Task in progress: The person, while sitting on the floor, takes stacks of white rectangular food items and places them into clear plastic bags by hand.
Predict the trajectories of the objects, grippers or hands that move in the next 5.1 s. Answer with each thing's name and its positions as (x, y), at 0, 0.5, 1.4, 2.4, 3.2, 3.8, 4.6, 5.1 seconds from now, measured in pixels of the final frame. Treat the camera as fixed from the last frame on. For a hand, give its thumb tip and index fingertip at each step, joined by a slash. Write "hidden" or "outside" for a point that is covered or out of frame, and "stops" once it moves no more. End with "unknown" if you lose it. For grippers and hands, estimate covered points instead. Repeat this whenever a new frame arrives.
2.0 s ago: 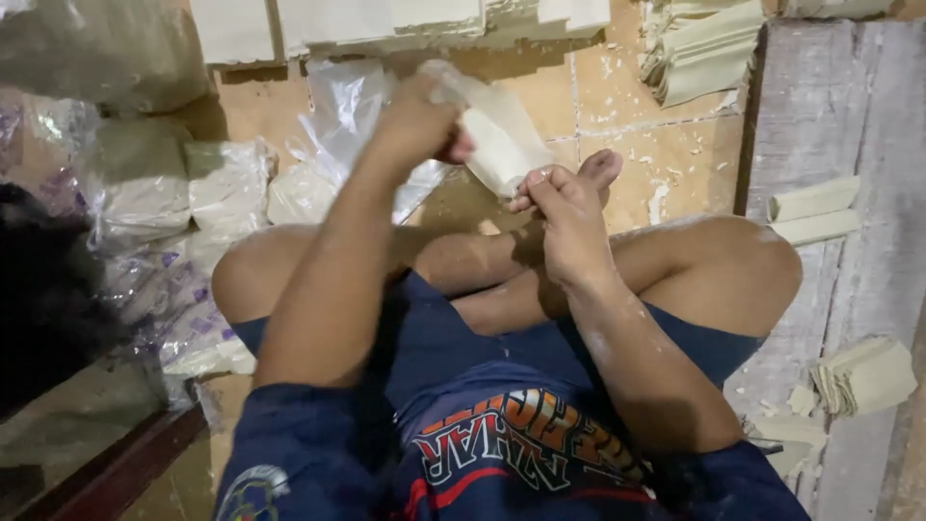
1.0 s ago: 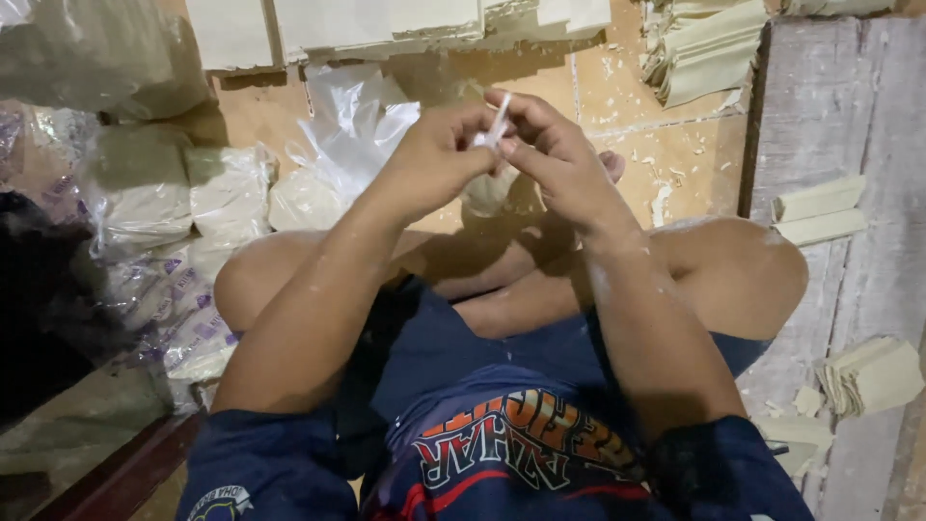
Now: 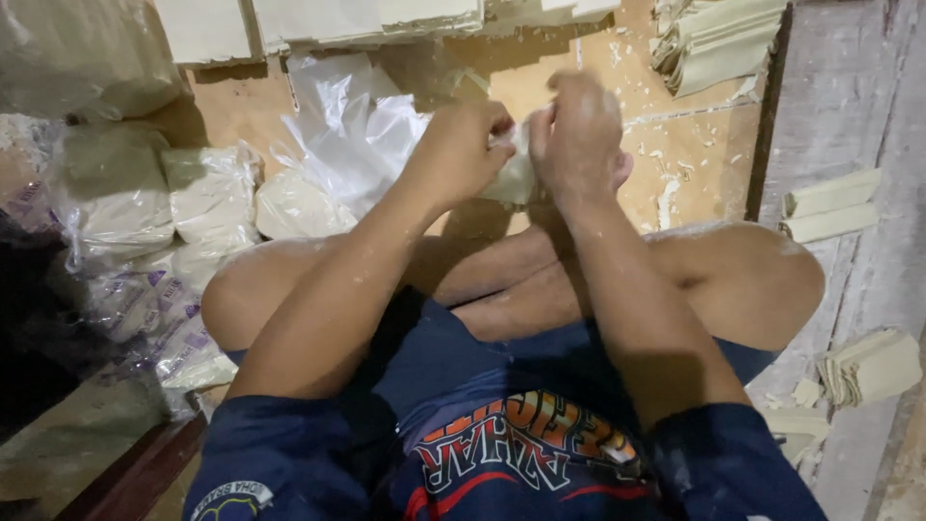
clear bag filled with white sheets: (514, 171) (503, 151) (506, 158) (496, 160) (491, 109) (73, 164) (112, 154) (112, 154)
clear plastic bag: hidden hidden hidden hidden hidden (322, 109) (378, 154) (501, 179)
left hand: (503, 147)/(506, 131) (504, 185)/(507, 99) (491, 116)/(507, 97) (496, 116)/(496, 122) (482, 135)/(440, 76) (54, 182)/(38, 190) (339, 226)/(305, 137) (398, 151)/(426, 98)
right hand: (555, 111)/(556, 86) (522, 111)/(521, 108) (510, 116)/(498, 106) (519, 117)/(519, 119) (502, 73)/(508, 92) (361, 140)/(366, 139) (423, 137)/(441, 149) (588, 88)/(626, 101)

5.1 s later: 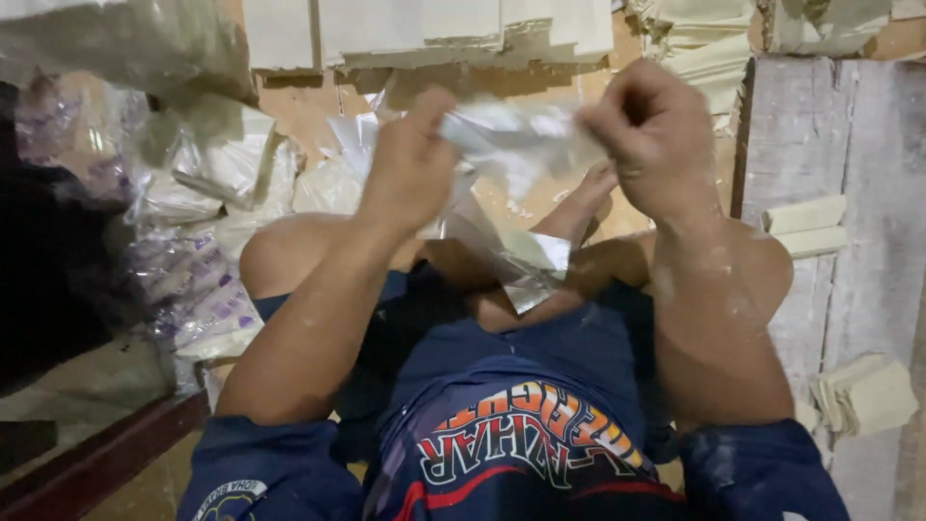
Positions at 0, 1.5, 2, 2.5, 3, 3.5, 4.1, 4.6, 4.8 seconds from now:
clear plastic bag: (514, 181) (527, 203) (488, 185) (547, 216) (549, 219) (548, 218) (544, 197) (553, 208) (539, 203)
stack of white dough sheets: (284, 35) (284, 35) (284, 35) (284, 35) (284, 35) (284, 35) (284, 35) (284, 35) (285, 58)
left hand: (437, 152)/(463, 114) (534, 221)/(527, 206) (421, 157)/(427, 158) (493, 213)/(513, 209) (529, 216)/(530, 219) (524, 211)/(520, 211) (349, 190)/(339, 177) (294, 74)/(276, 80) (296, 75)/(277, 79)
right hand: (580, 115)/(608, 124) (548, 168)/(539, 213) (525, 193)/(564, 228) (589, 182)/(574, 239) (544, 201)/(565, 231) (553, 209)/(581, 230) (579, 208)/(600, 206) (597, 207)/(584, 167) (573, 214)/(576, 198)

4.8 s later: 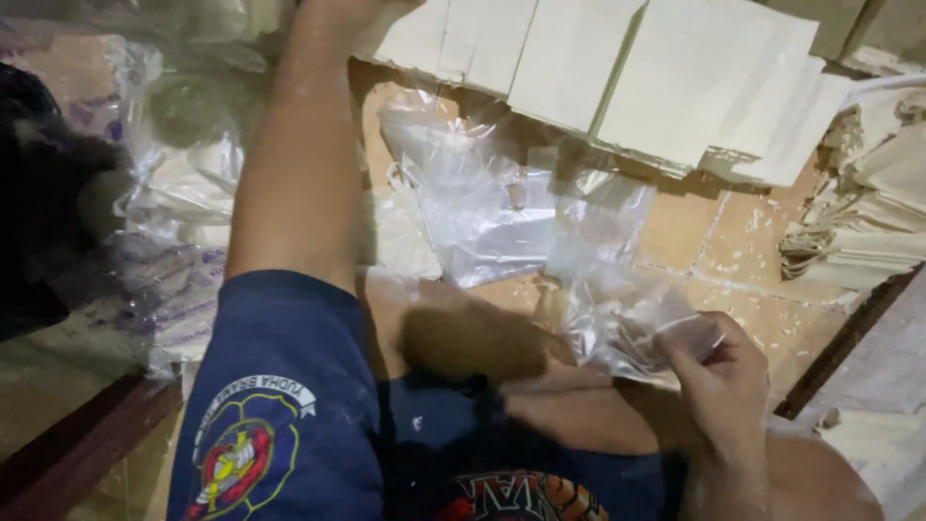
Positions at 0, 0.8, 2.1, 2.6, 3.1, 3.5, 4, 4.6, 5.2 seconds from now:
clear plastic bag: (637, 321) (657, 335) (617, 274) (623, 264) (628, 356) (611, 339) (629, 340) (606, 326) (593, 275)
stack of white dough sheets: (405, 32) hidden outside (719, 448) outside outside outside (690, 466) (641, 319)
left hand: (398, 12)/(369, 4) (436, 379)/(448, 296) (580, 249)/(537, 193) (579, 217)/(599, 194) (602, 299)/(606, 320) (640, 267)/(662, 258) (633, 344)/(644, 321) (630, 296)/(634, 307) (582, 298)/(628, 227)
right hand: (668, 348)/(678, 327) (710, 335)/(719, 360) (637, 393)/(625, 412) (659, 342)/(635, 345) (723, 375)/(709, 387) (640, 370)/(639, 393) (629, 331)/(654, 279) (643, 314)/(649, 294) (625, 262)/(639, 239)

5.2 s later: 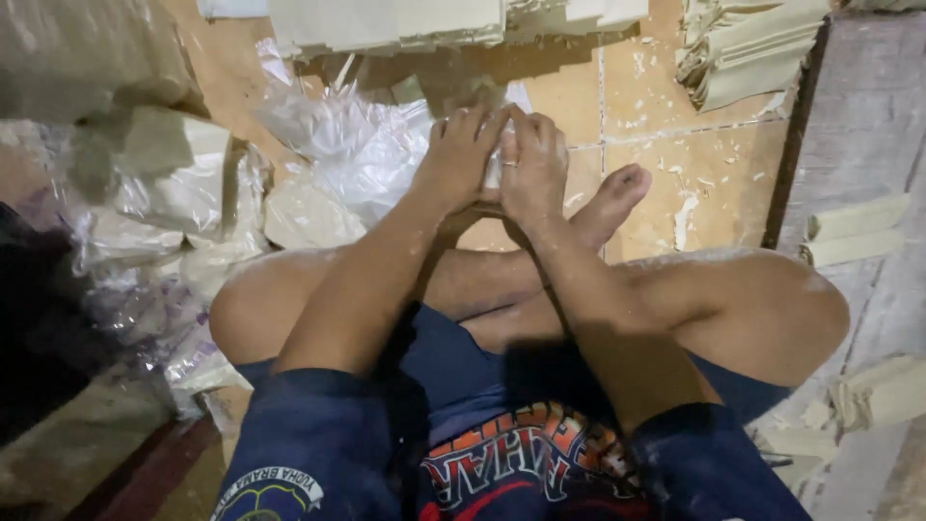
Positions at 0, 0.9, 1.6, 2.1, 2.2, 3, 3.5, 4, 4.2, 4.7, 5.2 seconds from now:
clear plastic bag: (492, 166) (500, 173) (512, 183) (506, 177) (508, 175) (429, 149) outside outside stops
stack of white dough sheets: (492, 171) (500, 180) (512, 189) (506, 183) (508, 181) (432, 157) outside outside stops
clear plastic bag: hidden hidden hidden hidden hidden hidden (442, 134) (457, 153) (466, 168) (615, 263) (443, 79)
left hand: (500, 195)/(504, 106) (458, 126)/(464, 135) (503, 132)/(499, 117) (482, 148)/(488, 146) (490, 162)/(477, 136) (429, 163)/(379, 75) (90, 182)/(75, 199) (26, 231)/outside (211, 220)/(120, 174) (538, 253)/(512, 237) (369, 163)/(360, 138)
right hand: (507, 138)/(513, 111) (526, 153)/(540, 155) (519, 141)/(505, 116) (548, 134)/(547, 138) (551, 140)/(553, 146) (484, 104)/(449, 106) (413, 191)/(409, 140) (454, 166)/(462, 168) (484, 161)/(487, 156) (697, 203)/(736, 183) (611, 177)/(568, 219)

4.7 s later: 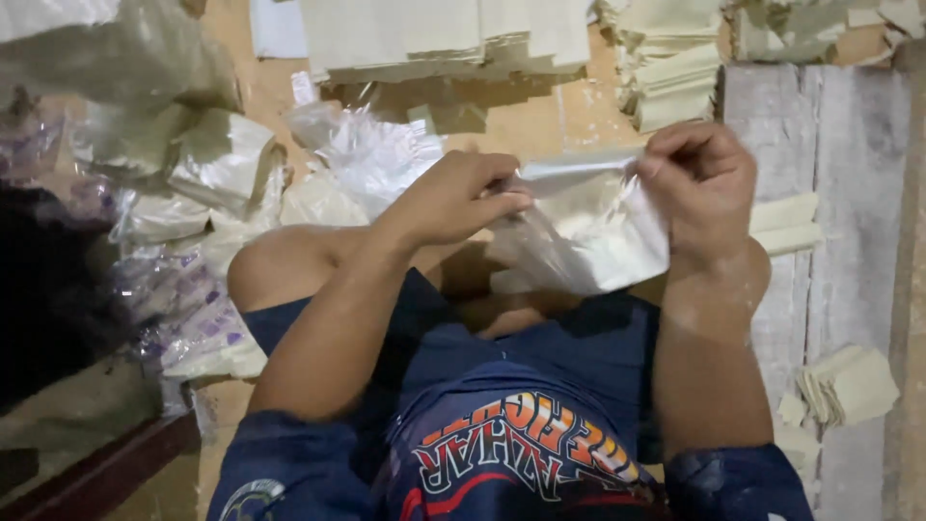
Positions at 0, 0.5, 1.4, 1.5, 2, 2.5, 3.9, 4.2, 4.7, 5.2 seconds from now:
clear plastic bag: (586, 224) (457, 84) (523, 200) (527, 185) (484, 168) (556, 192) (569, 158) (572, 213) (499, 170) (455, 151)
stack of white dough sheets: (354, 36) (354, 36) (354, 36) (354, 36) (354, 36) (354, 36) (476, 173) (541, 196) (499, 170) (459, 148)
left hand: (522, 203)/(505, 201) (407, 104)/(403, 93) (517, 212)/(516, 209) (492, 192)/(494, 193) (432, 161)/(441, 158) (355, 105)/(344, 110) (484, 215)/(432, 123) (542, 239)/(513, 163) (491, 193)/(479, 183) (449, 142)/(419, 129)
right hand: (637, 166)/(663, 152) (582, 175)/(547, 192) (520, 184)/(526, 222) (513, 196)/(545, 228) (528, 192)/(545, 165) (608, 179)/(601, 154) (571, 174)/(564, 192) (582, 165)/(559, 176) (527, 219)/(530, 220) (465, 253)/(473, 260)

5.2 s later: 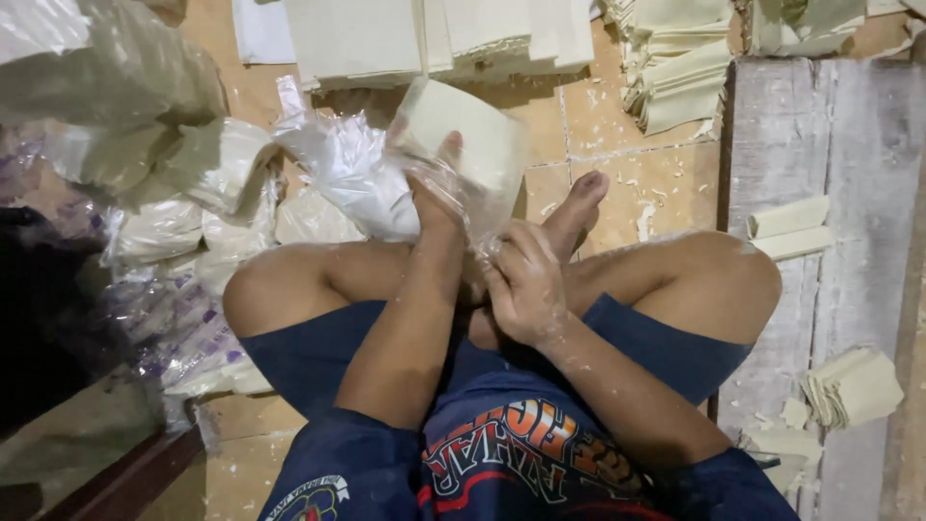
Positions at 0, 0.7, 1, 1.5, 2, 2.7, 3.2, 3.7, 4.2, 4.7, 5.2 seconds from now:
clear plastic bag: (460, 152) (501, 179) (496, 210) (508, 200) (512, 234) (507, 208) (506, 209) (504, 206) (512, 210) (516, 217) (510, 211)
stack of white dough sheets: (463, 145) (501, 183) (496, 213) (508, 218) (513, 235) (507, 207) (505, 206) (503, 202) (511, 208) (515, 214) (509, 209)
left hand: (454, 141)/(421, 126) (465, 161)/(488, 167) (428, 195)/(431, 195) (513, 197)/(514, 169) (517, 185)/(506, 200) (492, 213)/(476, 168) (516, 209)/(510, 175) (459, 171)/(459, 178) (508, 179)/(506, 178) (506, 185)/(502, 185) (493, 183)/(484, 175)
right hand: (475, 261)/(482, 267) (565, 177)/(556, 197) (535, 200)/(540, 222) (514, 196)/(509, 148) (522, 196)/(526, 178) (586, 151)/(590, 117) (520, 169)/(522, 173) (540, 174)/(551, 176) (520, 183)/(506, 148) (518, 181)/(511, 164) (536, 174)/(543, 179)

